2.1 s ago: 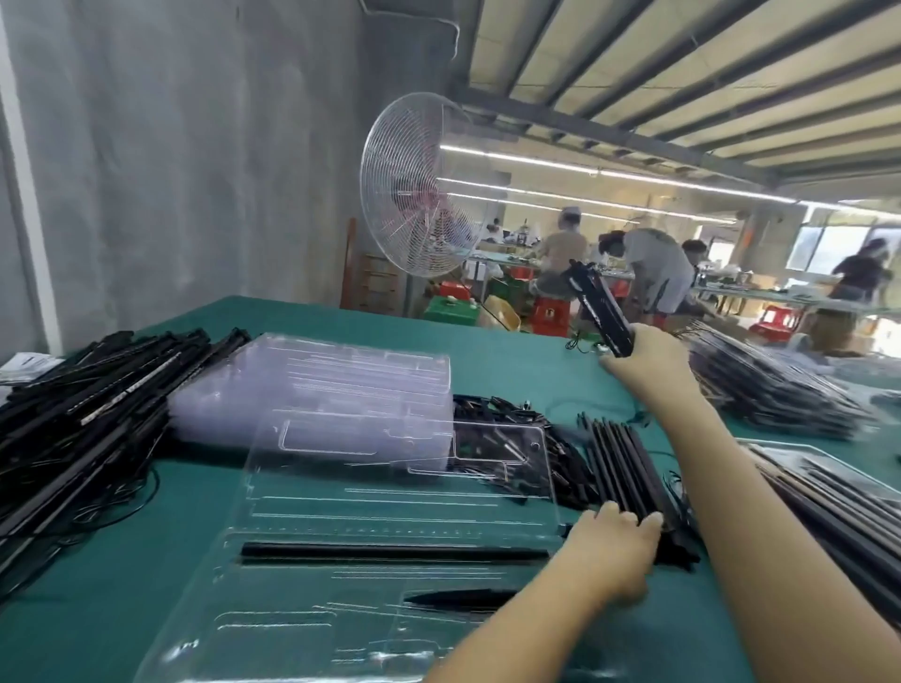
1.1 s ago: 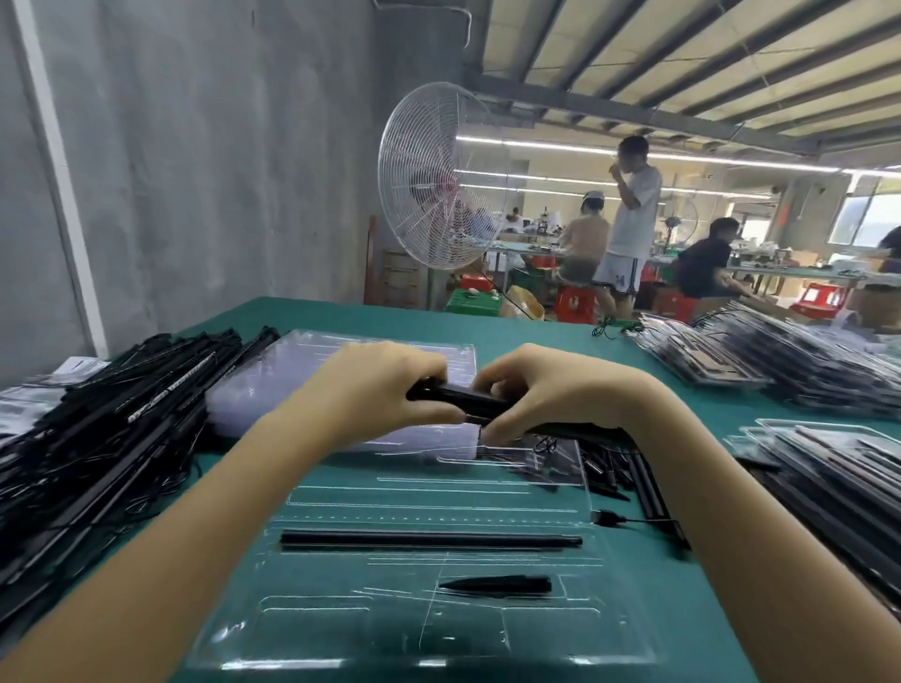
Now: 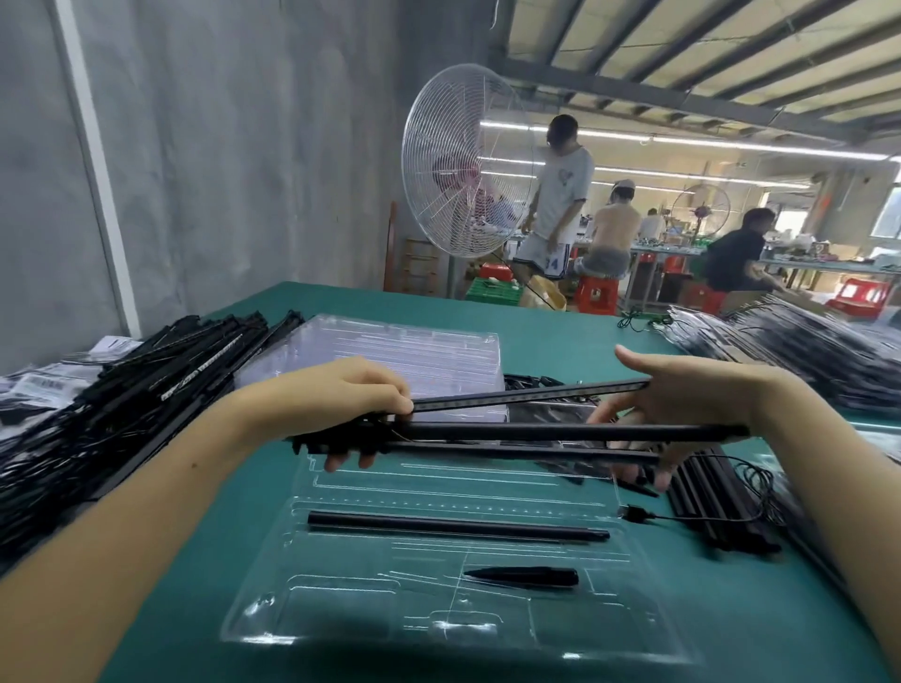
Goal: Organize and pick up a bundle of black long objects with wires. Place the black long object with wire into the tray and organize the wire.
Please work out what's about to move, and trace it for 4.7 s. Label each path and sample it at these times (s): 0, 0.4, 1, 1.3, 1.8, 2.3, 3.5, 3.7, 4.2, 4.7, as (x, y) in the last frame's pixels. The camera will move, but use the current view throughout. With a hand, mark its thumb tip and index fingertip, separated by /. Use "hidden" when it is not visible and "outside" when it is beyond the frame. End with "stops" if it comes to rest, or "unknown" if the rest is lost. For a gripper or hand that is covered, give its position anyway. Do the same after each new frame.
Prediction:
black multi-bar LED lamp with wire: (500, 432) (448, 398) (436, 426) (439, 443) (443, 500) (455, 549) (468, 544) stops
left hand: (412, 402)/(393, 428) (372, 393)/(365, 436) (383, 433)/(353, 456) (380, 412)/(372, 469) (376, 461)/(344, 509) (377, 531)/(356, 531) (380, 508)/(368, 515) (374, 520)/(373, 517) (375, 543)/(375, 519) (377, 540)/(384, 516)
right hand: (606, 348)/(588, 434) (643, 421)/(632, 412) (611, 368)/(637, 363) (617, 352)/(638, 344) (616, 436)/(630, 442) (589, 512)/(620, 531) (584, 570)/(604, 560) (584, 563)/(604, 561) (590, 553)/(582, 544) (557, 556)/(547, 521)

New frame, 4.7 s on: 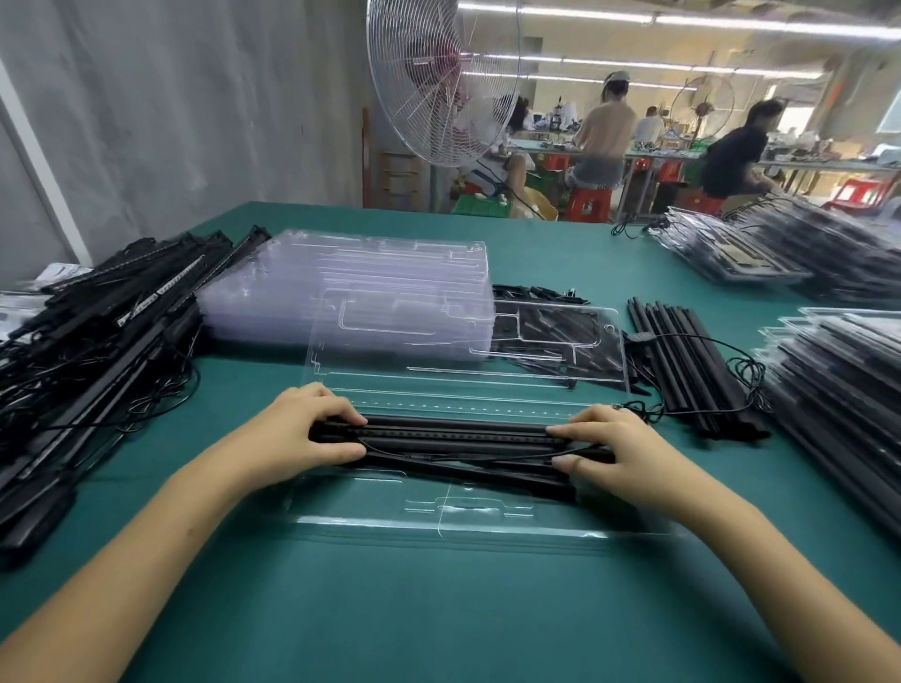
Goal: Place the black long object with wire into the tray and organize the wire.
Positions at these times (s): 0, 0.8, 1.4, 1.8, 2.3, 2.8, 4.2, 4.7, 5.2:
left hand: (365, 451)/(371, 428) (350, 444)/(365, 426) (350, 444)/(364, 427) (350, 441)/(363, 421) (351, 444)/(362, 424) (351, 445)/(369, 431) (350, 443)/(373, 425) (350, 443)/(376, 425) (350, 401)/(372, 404)
right hand: (549, 455)/(539, 423) (577, 452)/(567, 443) (567, 473)/(565, 460) (626, 444)/(616, 436) (646, 479)/(661, 492) (642, 503)/(667, 508) (726, 344)/(728, 353) (591, 252)/(562, 202) (477, 498)/(437, 475)

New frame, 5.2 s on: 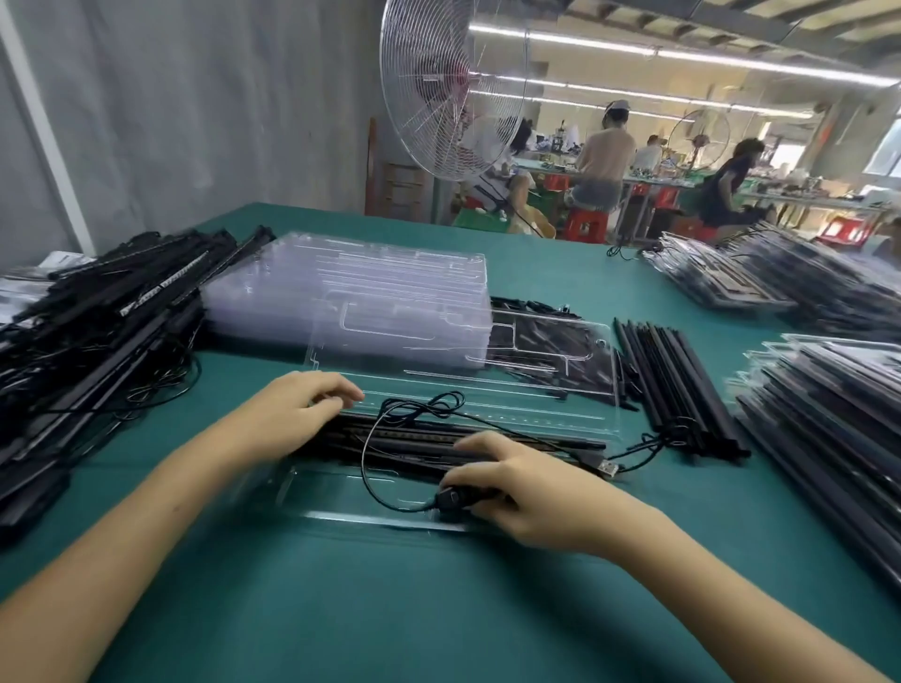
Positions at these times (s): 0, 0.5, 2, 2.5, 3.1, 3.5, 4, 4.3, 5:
left hand: (348, 398)/(369, 402) (384, 342)/(384, 344) (319, 562)/(278, 557) (110, 419)/(57, 454) (457, 496)/(457, 485) (460, 503)/(450, 491) (462, 493)/(463, 480) (495, 448)/(496, 445) (510, 481)/(498, 479)
right hand: (467, 498)/(430, 473) (465, 504)/(474, 481) (459, 502)/(438, 478) (460, 522)/(449, 505) (472, 514)/(475, 487) (605, 430)/(625, 432) (666, 487)/(635, 481) (700, 541)/(630, 474) (655, 535)/(675, 527)

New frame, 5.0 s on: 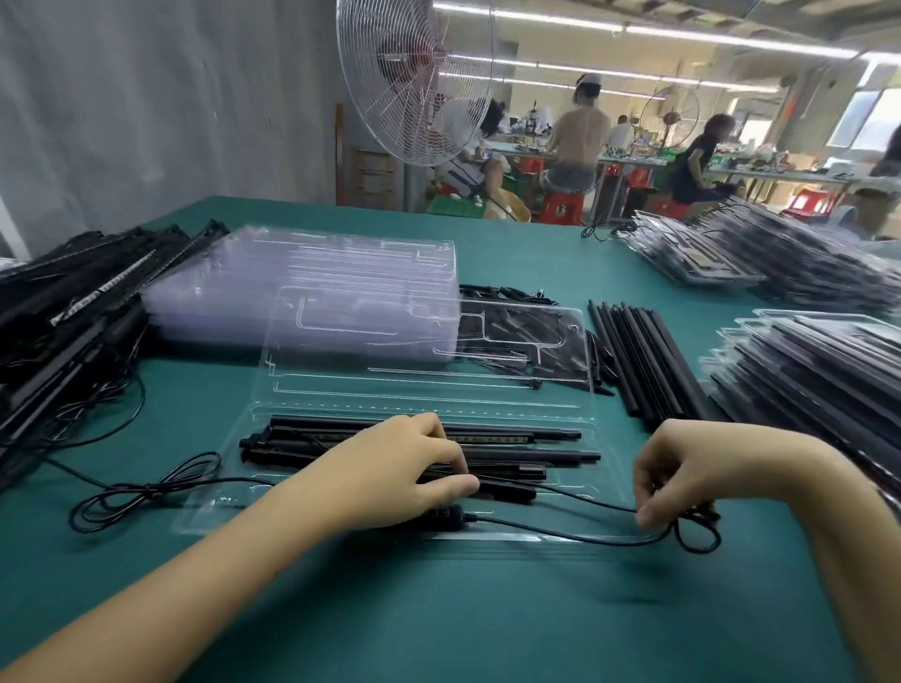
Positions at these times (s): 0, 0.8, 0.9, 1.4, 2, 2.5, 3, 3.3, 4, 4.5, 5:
left hand: (479, 483)/(469, 479) (474, 491)/(471, 466) (472, 492)/(469, 468) (499, 535)/(462, 470) (522, 547)/(496, 537) (546, 529)/(524, 513) (535, 519)/(529, 483) (532, 517)/(509, 468) (515, 508)/(526, 485) (526, 504)/(552, 486) (519, 502)/(551, 482)
right hand: (631, 528)/(651, 519) (647, 463)/(630, 454) (629, 431)/(621, 438) (563, 484)/(579, 483) (590, 454)/(606, 456) (619, 444)/(641, 445) (608, 446)/(623, 440) (571, 496)/(578, 481) (554, 523)/(573, 514) (573, 525)/(571, 515) (571, 524)/(544, 475)

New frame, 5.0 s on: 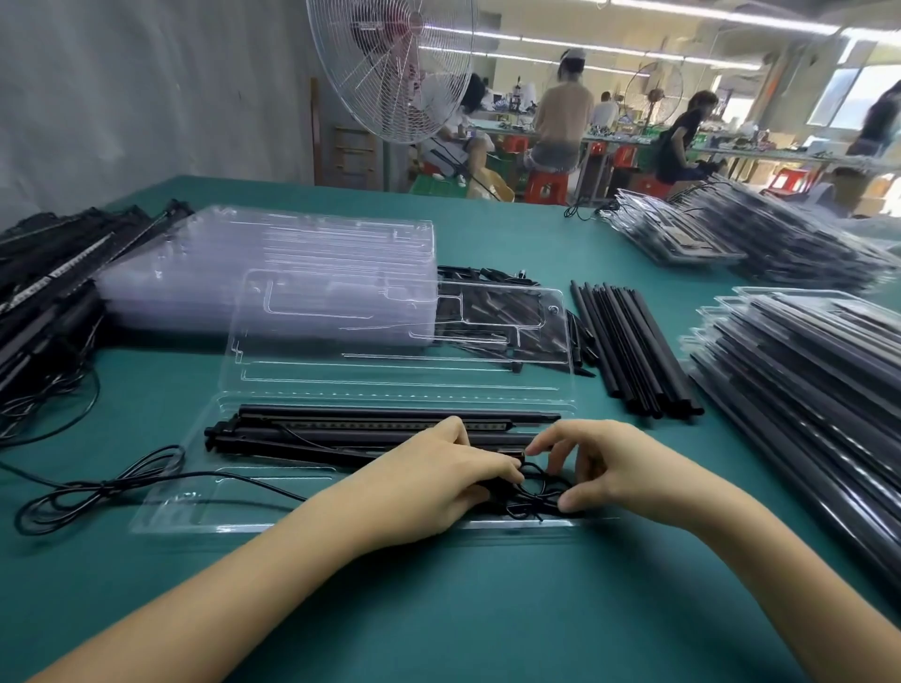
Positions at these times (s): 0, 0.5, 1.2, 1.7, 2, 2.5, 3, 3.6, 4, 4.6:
left hand: (497, 487)/(531, 466) (494, 487)/(532, 462) (519, 503)/(533, 485) (519, 509)/(531, 485) (519, 511)/(531, 484) (527, 504)/(532, 489) (539, 510)/(530, 491) (526, 502)/(530, 456) (521, 495)/(523, 469) (522, 490)/(512, 474)
right hand: (550, 508)/(522, 459) (552, 512)/(528, 469) (536, 500)/(550, 494) (540, 501)/(532, 503) (519, 525)/(532, 500) (511, 504)/(541, 497) (542, 500)/(536, 497) (547, 448)/(553, 447) (546, 342)/(570, 331) (639, 327)/(596, 380)

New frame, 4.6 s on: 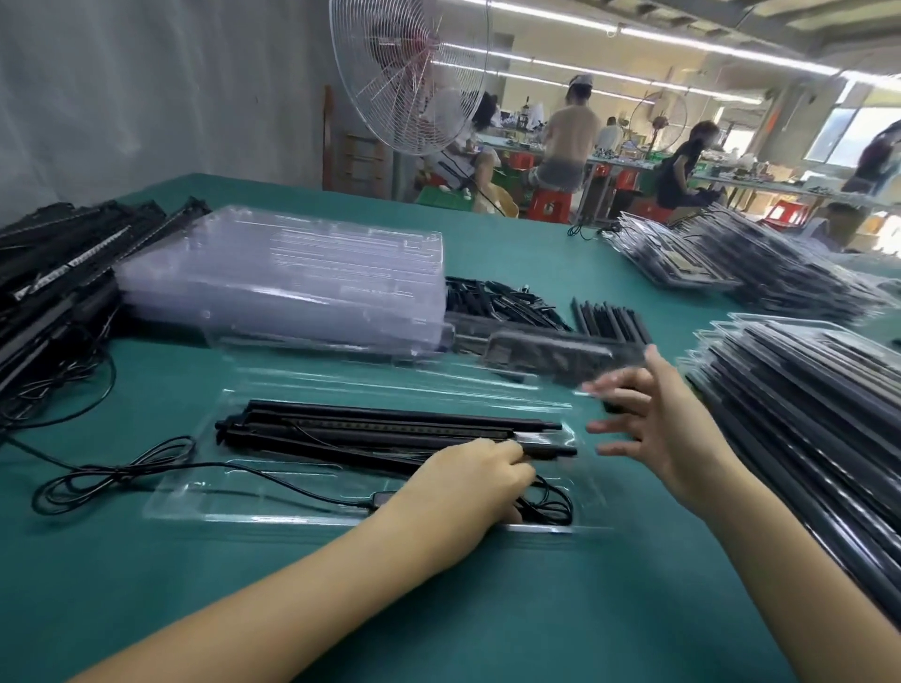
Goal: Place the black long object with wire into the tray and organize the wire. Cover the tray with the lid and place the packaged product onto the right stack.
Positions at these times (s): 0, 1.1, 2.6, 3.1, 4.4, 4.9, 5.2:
clear plastic tray with hinged lid: (405, 408) (389, 464) (396, 452) (392, 445) (392, 439) stops
left hand: (522, 497)/(513, 482) (502, 578)/(506, 549) (415, 482)/(419, 475) (414, 480)/(411, 471) (412, 466)/(408, 454) (434, 477)/(425, 464) (402, 477)/(427, 534)
right hand: (641, 346)/(598, 394) (589, 498)/(571, 472) (584, 479)/(607, 503) (574, 492)/(595, 505) (572, 483)/(575, 480) (573, 483)/(584, 477) (577, 478)/(579, 470)

